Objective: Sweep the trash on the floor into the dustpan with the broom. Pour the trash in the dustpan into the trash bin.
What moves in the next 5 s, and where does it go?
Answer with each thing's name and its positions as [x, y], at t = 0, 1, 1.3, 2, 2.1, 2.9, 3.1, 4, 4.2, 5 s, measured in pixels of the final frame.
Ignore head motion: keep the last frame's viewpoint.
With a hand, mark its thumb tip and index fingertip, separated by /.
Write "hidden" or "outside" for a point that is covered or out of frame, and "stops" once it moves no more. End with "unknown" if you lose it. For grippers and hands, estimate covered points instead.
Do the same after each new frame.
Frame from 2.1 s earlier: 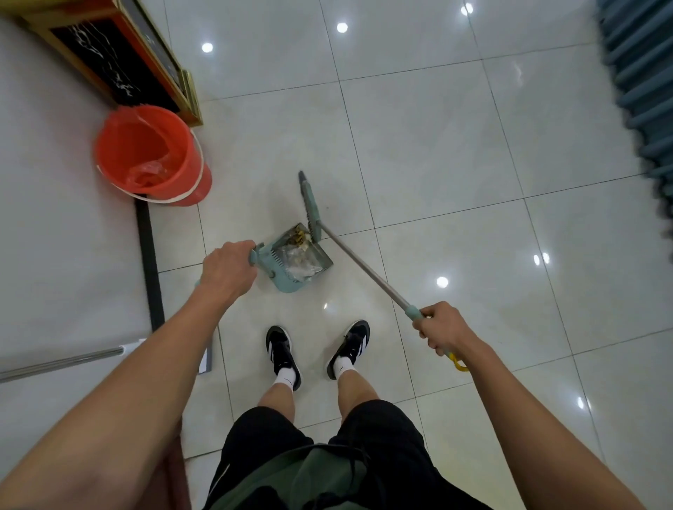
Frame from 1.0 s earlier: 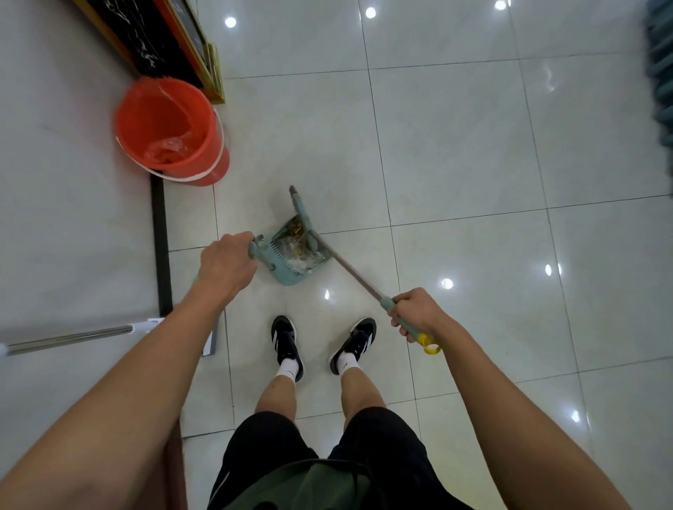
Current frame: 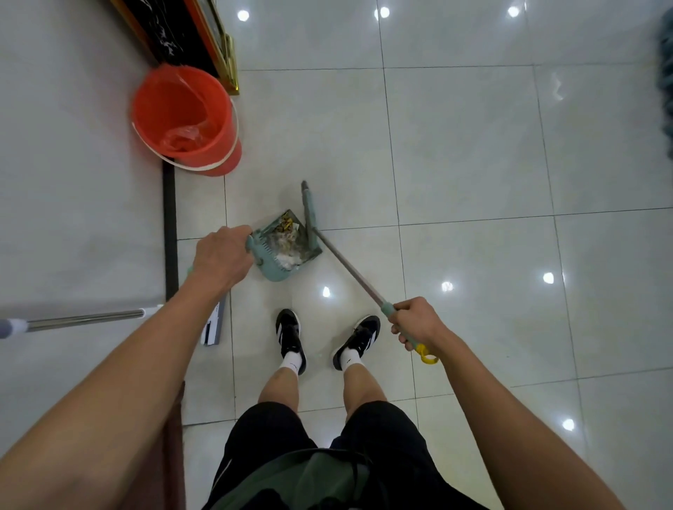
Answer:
teal broom with yellow handle tip: [354, 272] [329, 283] [354, 261] [417, 204] [420, 191] [422, 88] [429, 71] [440, 41] [444, 41] outside
teal long-handled dustpan: [281, 248] [255, 264] [262, 267] [333, 227] [337, 211] [348, 113] [370, 99] [396, 42] [402, 42] outside
pile of paper and food scraps: [287, 243] [262, 261] [270, 261] [341, 220] [345, 204] [354, 103] [374, 90] [402, 23] [407, 18] outside
left hand: [243, 247]/[245, 249] [217, 262]/[222, 266] [210, 280]/[216, 284] [273, 238]/[269, 241] [274, 223]/[271, 226] [294, 109]/[292, 120] [317, 102]/[315, 113] [315, 93]/[305, 91] [304, 105]/[292, 93] outside
right hand: [394, 318]/[390, 323] [374, 321]/[370, 321] [397, 309]/[392, 310] [454, 252]/[450, 257] [455, 236]/[451, 242] [457, 125]/[460, 144] [471, 105]/[472, 120] [489, 71]/[490, 84] [494, 77]/[495, 88] outside/[469, 5]

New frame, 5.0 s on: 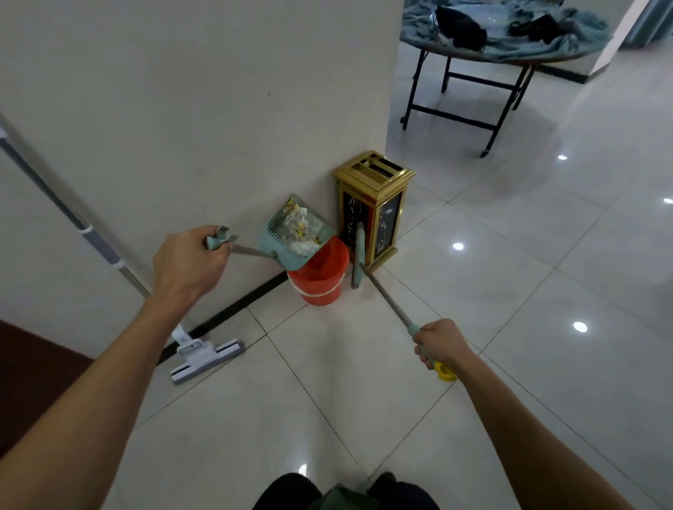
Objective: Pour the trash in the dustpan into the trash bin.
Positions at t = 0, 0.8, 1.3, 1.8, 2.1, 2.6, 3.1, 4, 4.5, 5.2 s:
teal broom with yellow handle tip: [389, 299] [411, 245] [427, 224] stops
teal long-handled dustpan: [292, 236] [318, 201] [346, 198] [352, 191] [358, 193] [355, 194] [355, 195] [357, 189] [361, 188] [368, 194]
pile of paper and food scraps: [301, 228] [325, 198] [349, 195] [360, 188] [366, 190] [366, 195] [366, 202] [364, 199] [373, 203] hidden
left hand: [228, 239]/[228, 234] [293, 207]/[292, 205] [336, 202]/[332, 199] [354, 204]/[349, 201] [363, 208]/[359, 206] [366, 215]/[368, 210] [369, 221]/[371, 220] [379, 227]/[380, 232] [385, 232]/[386, 240] [392, 236]/[391, 244]
right hand: [418, 339]/[417, 346] [442, 270]/[441, 274] [460, 243]/[457, 247] [462, 237]/[460, 241] [461, 236]/[458, 240] [454, 236]/[453, 239] [448, 235]/[449, 240] [452, 237]/[452, 238] [455, 236]/[455, 237] [459, 241]/[455, 244]

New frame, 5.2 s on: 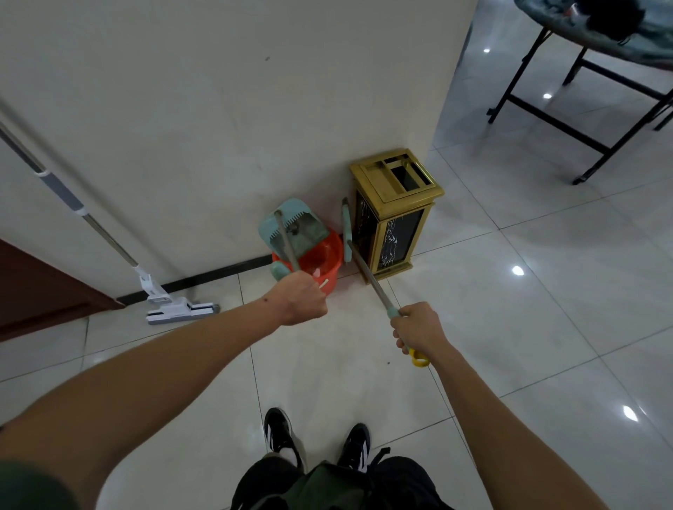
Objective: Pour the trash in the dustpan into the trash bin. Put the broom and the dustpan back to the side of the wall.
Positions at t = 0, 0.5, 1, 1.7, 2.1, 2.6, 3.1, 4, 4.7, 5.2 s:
teal broom with yellow handle tip: [373, 281] [374, 284] [361, 303] [295, 436] [258, 470] [259, 412] [251, 387] [214, 390] [208, 398] [205, 411]
teal long-handled dustpan: [291, 230] [289, 236] [260, 266] [152, 446] [166, 492] [214, 425] [240, 402] [215, 396] [213, 394] [219, 397]
left hand: [302, 292]/[299, 302] [300, 288]/[307, 287] [249, 289]/[255, 276] [110, 476]/[125, 451] outside/[137, 503] [200, 450]/[200, 441] [236, 420]/[233, 412] [217, 422]/[222, 411] [216, 419]/[215, 410] [221, 430]/[221, 408]
right hand: [399, 324]/[397, 323] [402, 328]/[400, 327] [383, 341]/[384, 346] [331, 480]/[333, 497] [301, 505]/outside [283, 426]/[290, 430] [258, 405]/[264, 406] [231, 402]/[214, 393] [216, 414]/[220, 406] [211, 438]/[211, 420]

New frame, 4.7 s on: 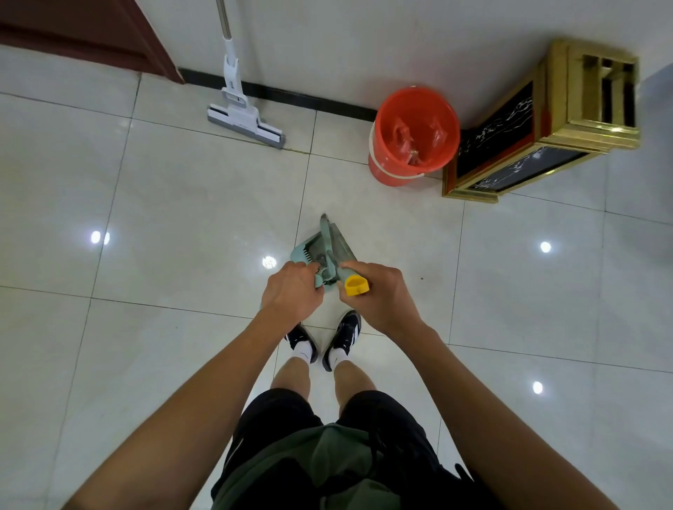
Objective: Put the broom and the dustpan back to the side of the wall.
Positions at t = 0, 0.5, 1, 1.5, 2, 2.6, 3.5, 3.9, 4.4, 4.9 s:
teal broom with yellow handle tip: [340, 265] [338, 279] [345, 290] [354, 303] [357, 308] [350, 303] [331, 234] [345, 148] [345, 56] [345, 17]
teal long-handled dustpan: [320, 252] [325, 258] [333, 261] [340, 265] [343, 265] [345, 264] [327, 209] [334, 124] [328, 41] [332, 15]
left hand: [318, 279]/[314, 267] [320, 291]/[322, 269] [330, 306]/[333, 275] [342, 313]/[351, 281] [339, 319]/[355, 302] [349, 320]/[352, 305] [327, 247]/[340, 232] [341, 177]/[350, 159] [341, 87]/[350, 74] [341, 59]/[349, 39]
right hand: [346, 286]/[349, 279] [341, 310]/[339, 290] [342, 320]/[341, 298] [351, 333]/[352, 310] [359, 347]/[354, 316] [353, 341]/[351, 315] [338, 255]/[337, 234] [364, 161]/[358, 137] [366, 50]/[361, 34] [367, 1]/outside

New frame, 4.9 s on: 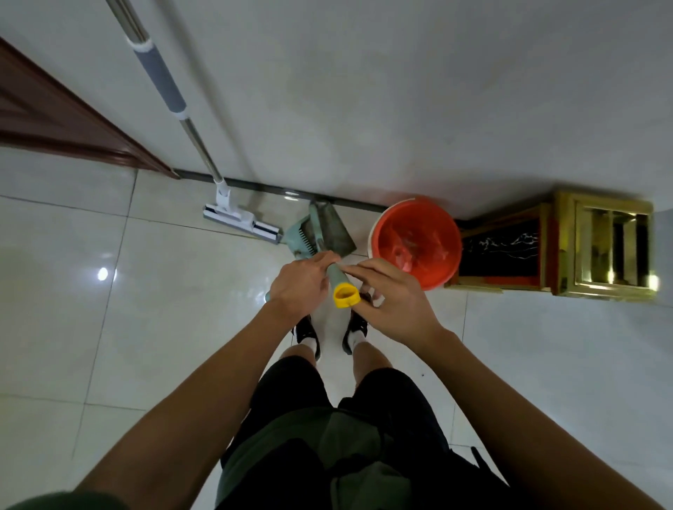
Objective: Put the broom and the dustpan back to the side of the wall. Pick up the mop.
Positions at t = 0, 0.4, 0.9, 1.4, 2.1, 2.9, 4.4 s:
teal broom with yellow handle tip: [329, 263] [328, 251] [332, 237] [320, 223] [313, 220] [307, 229] [330, 213]
teal long-handled dustpan: [319, 233] [326, 230] [333, 218] [328, 225] [338, 247] [262, 303] [308, 243]
white and grey sponge mop: [161, 79] [161, 79] [161, 79] [161, 79] [161, 79] [161, 79] [173, 87]
left hand: [327, 282]/[336, 256] [328, 267]/[334, 242] [330, 252]/[331, 227] [327, 232]/[317, 221] [323, 245]/[307, 234] [198, 341]/[183, 309] [133, 95]/[127, 70]
right hand: [349, 286]/[346, 264] [363, 262]/[357, 247] [379, 245]/[370, 230] [381, 241]/[373, 225] [379, 254]/[373, 240] [248, 342]/[246, 315] [121, 28]/outside

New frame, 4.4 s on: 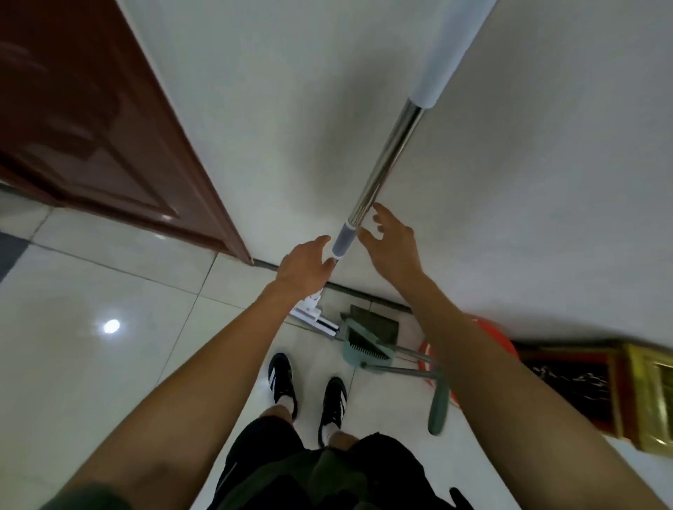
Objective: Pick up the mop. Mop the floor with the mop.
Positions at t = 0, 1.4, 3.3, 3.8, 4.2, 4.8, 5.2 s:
white and grey sponge mop: [344, 241] [230, 395] outside outside outside outside outside
left hand: [333, 256]/[325, 233] [235, 397]/[230, 389] outside outside outside outside outside
right hand: [358, 224]/[376, 201] [209, 424]/[200, 401] outside outside outside outside outside

